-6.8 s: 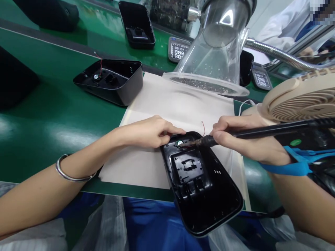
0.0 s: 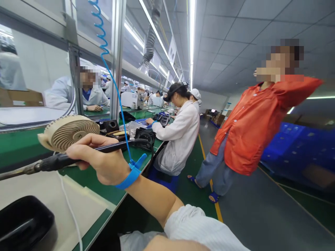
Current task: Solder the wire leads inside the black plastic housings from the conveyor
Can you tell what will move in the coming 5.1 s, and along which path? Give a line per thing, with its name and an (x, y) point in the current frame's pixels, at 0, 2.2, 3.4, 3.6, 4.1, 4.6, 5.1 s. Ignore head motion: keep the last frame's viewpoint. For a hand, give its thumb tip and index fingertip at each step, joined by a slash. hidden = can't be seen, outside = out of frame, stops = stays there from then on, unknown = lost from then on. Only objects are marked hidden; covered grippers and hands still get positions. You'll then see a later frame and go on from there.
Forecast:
black soldering iron: (68, 159) outside outside outside outside outside outside
black plastic housing: (26, 224) outside outside outside outside outside outside
right hand: (61, 150)/(72, 155) outside outside outside outside outside outside

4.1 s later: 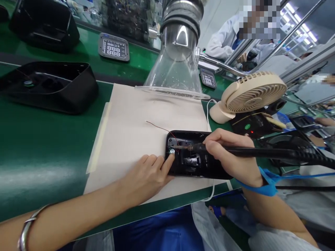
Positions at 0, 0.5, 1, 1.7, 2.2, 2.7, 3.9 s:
black soldering iron: (225, 150) (223, 148) (222, 149) (241, 140) (223, 149) (222, 150) (218, 155)
black plastic housing: (196, 155) (197, 154) (198, 154) (200, 153) (195, 180) stops
left hand: (172, 173)/(171, 156) (172, 171)/(172, 155) (171, 171)/(171, 155) (180, 181)/(173, 154) (159, 149)/(171, 142) stops
right hand: (209, 143)/(209, 153) (206, 142)/(208, 152) (206, 143)/(211, 153) (233, 132)/(229, 141) (209, 144)/(210, 154) (204, 145)/(206, 156) (204, 150)/(211, 164)

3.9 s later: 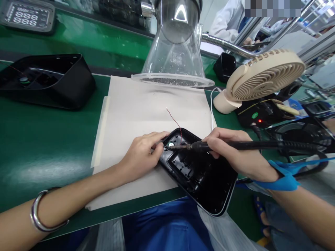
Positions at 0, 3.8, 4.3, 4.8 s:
black soldering iron: (222, 146) (264, 136) outside outside
black plastic housing: (48, 82) (26, 85) (103, 126) (185, 171)
left hand: (161, 142)/(172, 135) (18, 109)/outside unknown
right hand: (207, 141)/(215, 155) (271, 125)/(253, 133) outside outside

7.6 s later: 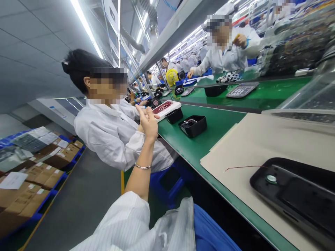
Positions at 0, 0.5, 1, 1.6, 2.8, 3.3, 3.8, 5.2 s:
black plastic housing: (298, 199) (298, 199) outside outside outside outside outside (333, 169)
left hand: (146, 104)/(134, 105) (213, 140)/(212, 134) (291, 202)/(298, 196) (306, 155)/(309, 144) (321, 162)/(329, 163) (300, 155)/(319, 154) (284, 161)/(290, 160) (266, 179)/(283, 172)

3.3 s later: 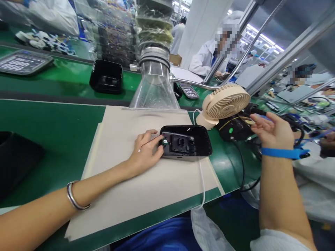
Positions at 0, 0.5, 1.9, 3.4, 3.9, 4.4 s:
black plastic housing: (185, 142) (178, 147) (175, 151) (180, 149) (181, 153) (180, 152)
left hand: (159, 145)/(162, 139) (156, 156)/(156, 151) (155, 179)/(160, 166) (174, 179)/(163, 162) (164, 176)/(161, 162) (162, 180)/(161, 168)
right hand: (261, 110)/(255, 112) (162, 145)/(154, 152) (167, 157)/(169, 164) unknown

